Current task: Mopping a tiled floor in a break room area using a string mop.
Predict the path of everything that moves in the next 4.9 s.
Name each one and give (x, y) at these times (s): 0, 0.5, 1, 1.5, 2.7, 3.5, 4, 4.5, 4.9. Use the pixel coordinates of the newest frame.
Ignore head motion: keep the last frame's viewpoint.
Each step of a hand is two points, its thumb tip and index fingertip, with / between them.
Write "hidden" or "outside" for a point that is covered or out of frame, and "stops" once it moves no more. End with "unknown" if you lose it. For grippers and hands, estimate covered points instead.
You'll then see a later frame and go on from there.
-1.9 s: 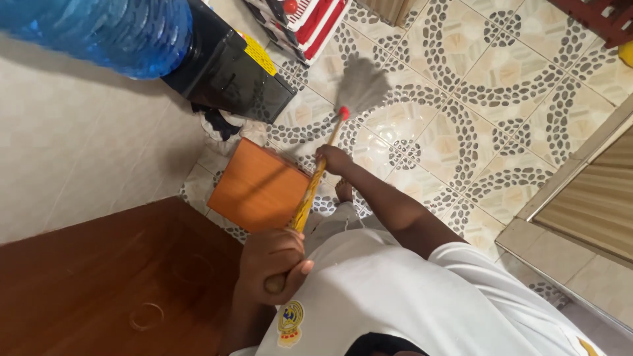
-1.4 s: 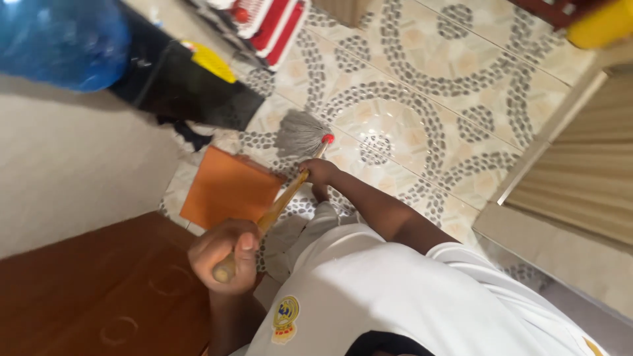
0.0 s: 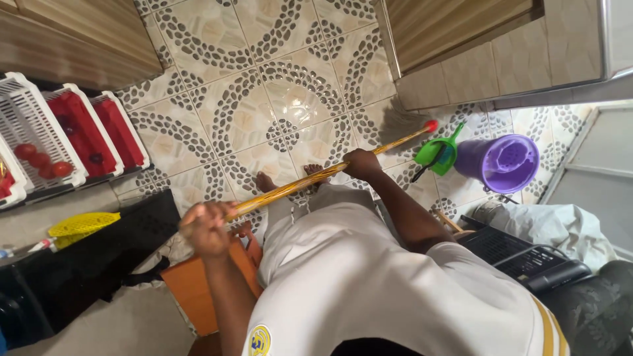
string mop with yellow wooden handle: (331, 171) (262, 158) (191, 178) (252, 192) (427, 158) (457, 123) (453, 126) (555, 156) (609, 203)
left hand: (202, 210)/(211, 225) (122, 281)/(139, 275) (70, 279)/(78, 281) (114, 210)/(128, 235) (420, 189)/(408, 196) (310, 163)/(305, 165) unknown
right hand: (342, 168)/(346, 165) (267, 152)/(274, 149) (205, 173)/(207, 172) (266, 188)/(270, 185) (400, 150)/(401, 154) (455, 103)/(445, 119) (531, 113)/(520, 125) (552, 142)/(541, 154) (539, 174)/(529, 182)

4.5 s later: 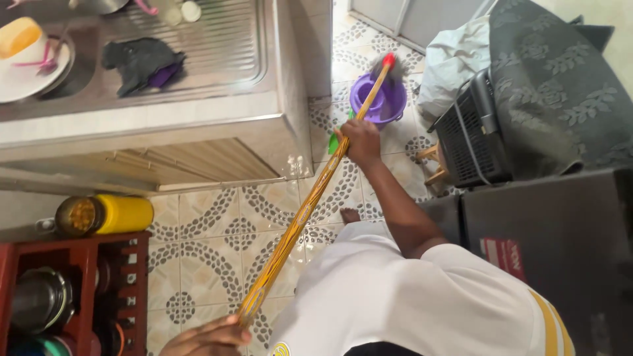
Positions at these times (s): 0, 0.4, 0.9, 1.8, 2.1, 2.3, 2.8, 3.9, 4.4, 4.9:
string mop with yellow wooden handle: (326, 175) (385, 119) (385, 102) (366, 53) (373, 55) (378, 63) (456, 130) (450, 96) (450, 82) (464, 75)
left hand: outside (390, 159)/(373, 175) (406, 73)/(389, 106) outside outside outside (294, 61)/(293, 53) (296, 70)/(296, 61) (296, 65)/(296, 58) (354, 75)/(354, 62)
right hand: (335, 131)/(344, 138) (372, 118)/(379, 126) (371, 115)/(376, 114) (369, 93)/(367, 92) (377, 95)/(372, 95) (383, 103)/(379, 104) (435, 118)/(436, 122) (419, 93)/(420, 97) (417, 85)/(417, 88) (426, 77)/(424, 83)

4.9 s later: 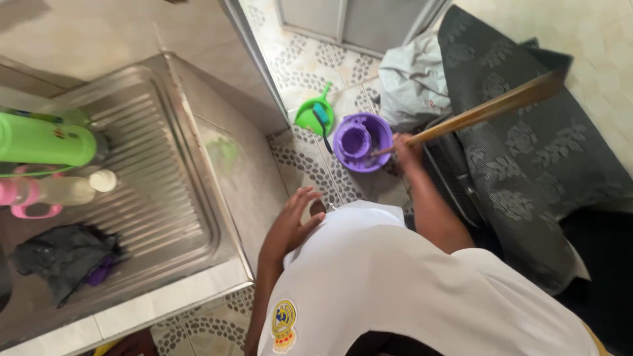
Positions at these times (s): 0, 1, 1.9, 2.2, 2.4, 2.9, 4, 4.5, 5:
string mop with yellow wooden handle: (435, 132) (486, 115) (467, 121) (467, 121) (440, 130) (476, 131) (472, 152) hidden hidden
left hand: (326, 217)/(322, 195) (325, 254)/(319, 247) (303, 268)/(299, 261) (303, 264)/(299, 258) (308, 264)/(303, 258) (310, 268)/(305, 262) (308, 263)/(307, 261) (308, 258)/(306, 253) (325, 263)/(322, 257)
right hand: (395, 137)/(395, 144) (468, 104)/(471, 110) (494, 79)/(490, 97) (484, 94)/(484, 95) (412, 129)/(414, 138) (458, 120)/(462, 127) (543, 103)/(539, 130) unknown

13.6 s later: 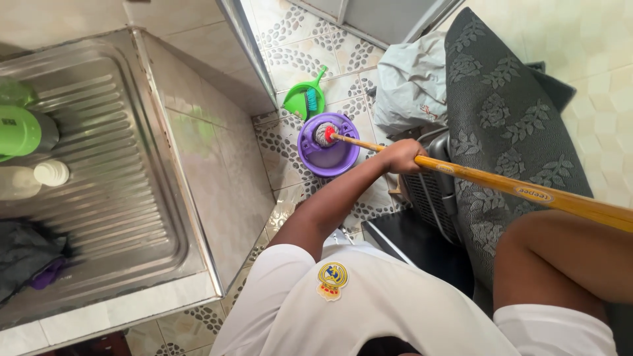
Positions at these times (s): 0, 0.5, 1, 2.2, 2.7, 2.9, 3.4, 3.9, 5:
string mop with yellow wooden handle: (425, 161) (419, 156) (377, 126) (287, 336) outside outside outside outside outside
left hand: (427, 170)/(421, 167) (420, 162)/(415, 158) (373, 126)/(369, 128) outside outside outside outside outside outside

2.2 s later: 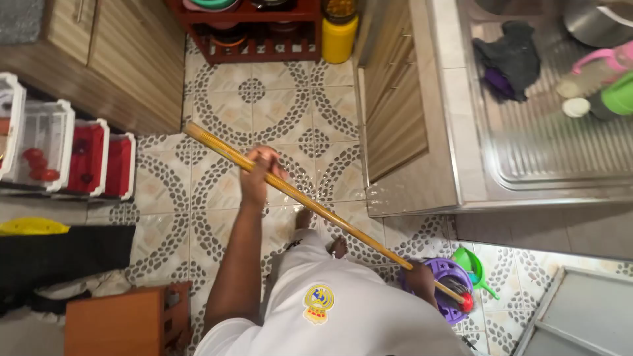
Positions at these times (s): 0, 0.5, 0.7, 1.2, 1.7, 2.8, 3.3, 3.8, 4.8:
string mop with yellow wooden handle: (351, 229) (238, 213) (186, 198) (197, 156) (166, 101) (224, 95) (210, 126) (130, 167) (200, 202)
left hand: (268, 152)/(276, 158) (66, 147)/(61, 147) outside (128, 172)/(129, 187) (159, 95)/(162, 115) (151, 97)/(170, 116) (93, 117)/(105, 142) (18, 186)/(15, 214) (6, 213)/(44, 239)
right hand: (404, 268)/(404, 267) (329, 244)/(336, 244) (295, 222)/(302, 220) (221, 161)/(225, 156) (186, 115)/(183, 119) (251, 118)/(245, 108) (242, 147)/(240, 140) (168, 188)/(171, 183) (218, 223)/(224, 218)

